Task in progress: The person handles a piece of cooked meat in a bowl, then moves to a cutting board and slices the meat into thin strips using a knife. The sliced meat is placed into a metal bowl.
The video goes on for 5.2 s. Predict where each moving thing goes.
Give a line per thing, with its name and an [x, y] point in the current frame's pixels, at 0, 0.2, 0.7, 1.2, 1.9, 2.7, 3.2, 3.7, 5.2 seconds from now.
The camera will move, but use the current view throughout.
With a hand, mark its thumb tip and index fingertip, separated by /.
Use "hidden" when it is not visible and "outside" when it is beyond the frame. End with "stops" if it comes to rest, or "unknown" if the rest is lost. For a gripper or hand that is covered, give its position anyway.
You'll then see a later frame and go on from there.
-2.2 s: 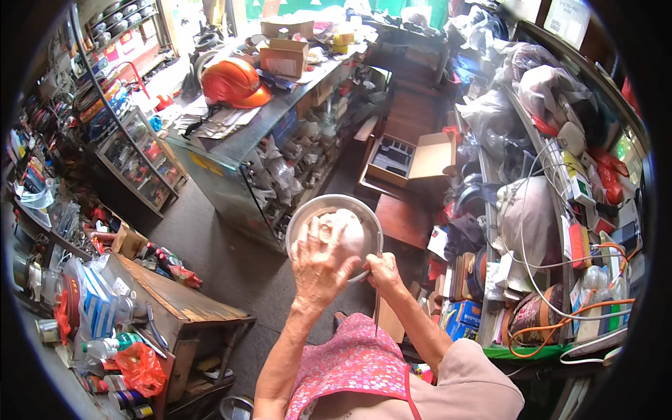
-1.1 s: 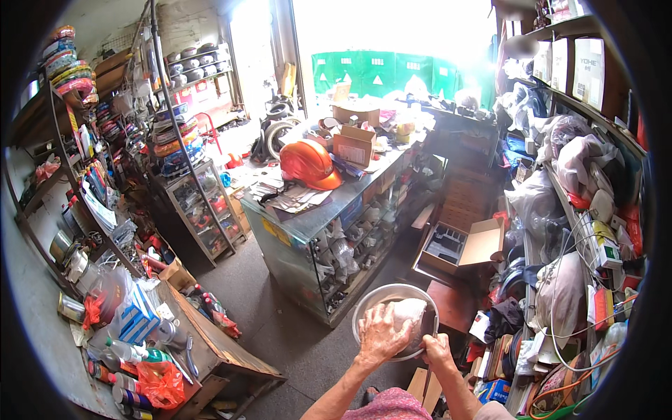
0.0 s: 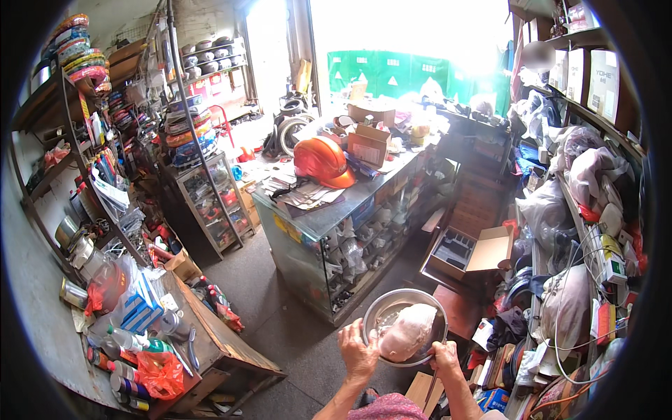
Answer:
round metal bowl: [405, 328] [404, 330] [419, 334] [413, 331] [413, 333] [411, 330] [416, 333] [415, 333] outside
pale piece of cooked meat: [407, 332] [406, 334] [421, 339] [420, 331] [411, 327] [415, 325] [414, 330] [417, 330] outside
thin metal chopsticks: [433, 384] [432, 386] [442, 393] [434, 390] [437, 387] [436, 384] [444, 380] [443, 388] [242, 387]
left hand: [375, 331]/[361, 320] [376, 335]/[370, 336] [393, 338]/[374, 332] [431, 354]/[424, 322] [408, 330]/[395, 316] [411, 328]/[395, 313] [395, 323]/[389, 322] [412, 336]/[393, 340] outside
right hand: [432, 347]/[429, 355] [432, 349]/[430, 356] [444, 355]/[442, 362] [438, 353]/[436, 360] [437, 354]/[435, 363] [438, 349]/[434, 359] [441, 352]/[439, 361] [442, 351]/[440, 360] [231, 399]/[239, 399]

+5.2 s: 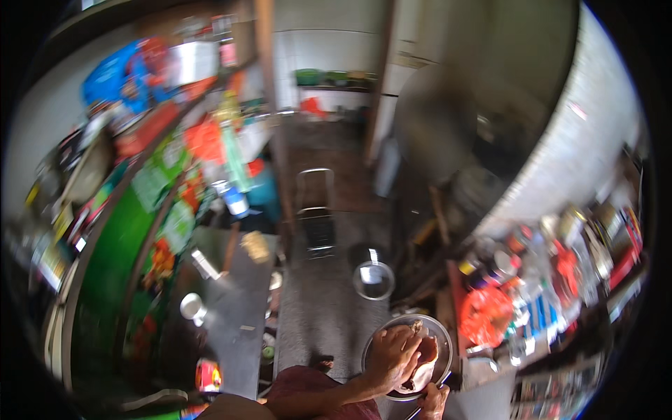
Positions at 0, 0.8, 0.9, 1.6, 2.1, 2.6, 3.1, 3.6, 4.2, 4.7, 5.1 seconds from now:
round metal bowl: [408, 357] outside outside outside hidden hidden hidden hidden hidden hidden hidden
pale piece of cooked meat: [414, 357] outside outside outside hidden hidden hidden hidden hidden hidden hidden
thin metal chopsticks: [428, 399] outside outside hidden hidden hidden hidden hidden outside outside outside
left hand: [418, 356]/[421, 337] outside outside unknown
right hand: [427, 380]/[421, 386] outside outside outside outside outside unknown

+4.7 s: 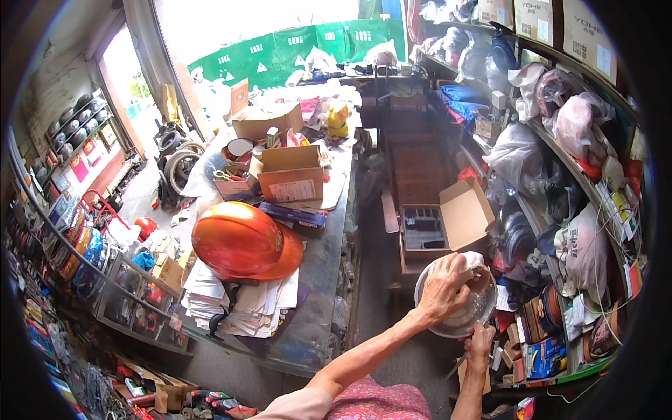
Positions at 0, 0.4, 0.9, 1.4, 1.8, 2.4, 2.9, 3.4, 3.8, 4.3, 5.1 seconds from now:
round metal bowl: [456, 297] [458, 296] [458, 296] [444, 306] [446, 298] [444, 301] [451, 302] [448, 308] [453, 309] [456, 306] [451, 308]
pale piece of cooked meat: [466, 281] [473, 286] [475, 304] [466, 304] [467, 294] [459, 301] [458, 298] [461, 307] [463, 312] [461, 317] [463, 304]
left hand: [464, 287]/[463, 258] [467, 298]/[477, 277] [461, 324]/[486, 301] [448, 297]/[481, 266] [461, 296]/[480, 269] [450, 325]/[455, 299] [423, 291]/[422, 285] [455, 323]/[464, 271] [453, 330]/[458, 285] [447, 327]/[452, 290] [470, 288]/[461, 282]
right hand: [475, 325]/[471, 330] [480, 321]/[476, 329] [481, 314]/[471, 327] [466, 323]/[456, 337] [468, 325]/[459, 336] [462, 332]/[458, 337] [473, 328]/[465, 337] [468, 337]/[462, 346] [475, 334]/[467, 344] stops

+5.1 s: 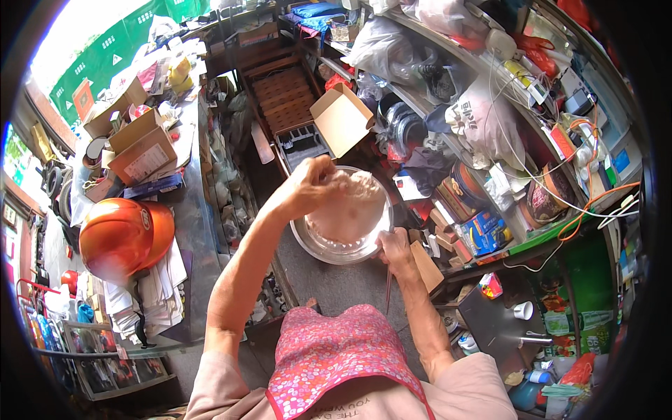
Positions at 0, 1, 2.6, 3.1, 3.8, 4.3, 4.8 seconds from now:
round metal bowl: [341, 215] [347, 215] [373, 218] [389, 190] [398, 210] [395, 211] [400, 219]
pale piece of cooked meat: [344, 207] [365, 178] [374, 224] [387, 195] [397, 213] stops
thin metal chopsticks: [390, 273] [399, 267] hidden [414, 260] [424, 278] [433, 261] [435, 245]
left hand: [344, 186]/[333, 184] [363, 148]/[352, 149] [338, 213]/[336, 205] [345, 177]/[352, 176] [351, 187]/[367, 194] [351, 189]/[367, 193] [359, 193]/[374, 199]
right hand: [381, 232]/[378, 243] [389, 224]/[388, 242] [396, 246]/[391, 257] [416, 225]/[405, 233] [424, 247]/[417, 256] [408, 254]/[436, 219] [403, 252]/[428, 202]

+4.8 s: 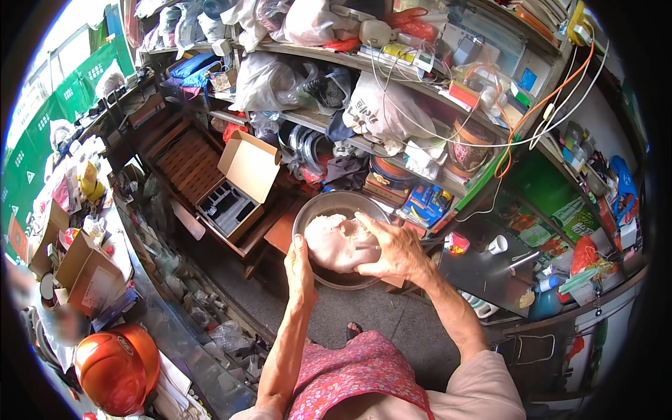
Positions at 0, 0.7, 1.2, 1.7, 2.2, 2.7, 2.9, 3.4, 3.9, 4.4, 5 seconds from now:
round metal bowl: [343, 240] [342, 237] [342, 238] [345, 240] [342, 241] [337, 240] [329, 242] [329, 240] [329, 240] [340, 247] [339, 246]
pale piece of cooked meat: [340, 243] [338, 248] [338, 244] [352, 231] [334, 241] [330, 246] [323, 247] [321, 245] [321, 246] [332, 249] [331, 249]
thin metal chopsticks: [386, 248] [397, 224] [394, 253] [399, 232] [392, 255] [420, 273] [425, 288] [436, 298] [443, 314] hidden hidden
left hand: [295, 236]/[312, 233] [299, 244]/[310, 240] [301, 243]/[312, 240] [303, 244]/[314, 241] [302, 247]/[313, 246] [293, 245]/[305, 244] [284, 244]/[298, 243] [288, 242]/[298, 239] [293, 246]/[295, 234] [297, 245]/[309, 245] [296, 245]/[306, 244]
right hand: [361, 268]/[361, 214] [368, 224]/[365, 229] [349, 268]/[362, 220] [373, 233]/[383, 229] [346, 264]/[362, 230] [407, 256]/[409, 264] [420, 273]/[418, 286] [430, 282]/[428, 294] [443, 300]/[437, 315] [432, 312]/[427, 322] [431, 310]/[426, 324]

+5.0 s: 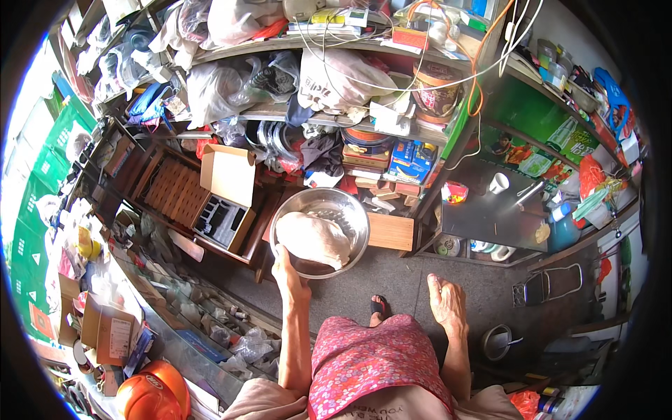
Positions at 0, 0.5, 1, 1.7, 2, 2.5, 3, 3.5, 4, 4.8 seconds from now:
round metal bowl: [320, 233] [318, 233] [317, 232] [314, 229] [311, 229] [308, 233] [318, 226] [319, 226] [346, 242] [409, 226]
pale piece of cooked meat: [313, 238] [312, 238] [310, 239] [306, 236] [303, 236] [299, 240] [312, 233] [313, 234] [347, 251] [406, 231]
thin metal chopsticks: hidden hidden hidden [438, 307] [436, 306] [439, 315] [488, 304] [475, 242] [461, 207] [501, 242]
red and yellow packet: [454, 192] [454, 192] [454, 192] [454, 192] [454, 192] [454, 192] [454, 192] [454, 192] [454, 192] [501, 202]
left hand: [276, 244]/[289, 240] [274, 243]/[288, 240] [273, 243]/[286, 238] [273, 242]/[285, 234] [270, 241]/[281, 234] [276, 250]/[276, 240] [293, 245]/[286, 232] [317, 245]/[293, 238] [358, 248]/[340, 247] [393, 232]/[394, 231]
right hand: [433, 276]/[434, 291] [435, 280]/[435, 294] [436, 284]/[436, 297] [431, 292]/[428, 305] [430, 292]/[427, 304] [432, 300]/[431, 320] [470, 279]/[473, 288] [466, 235]/[471, 241] [454, 201]/[458, 207] [504, 217]/[505, 222]

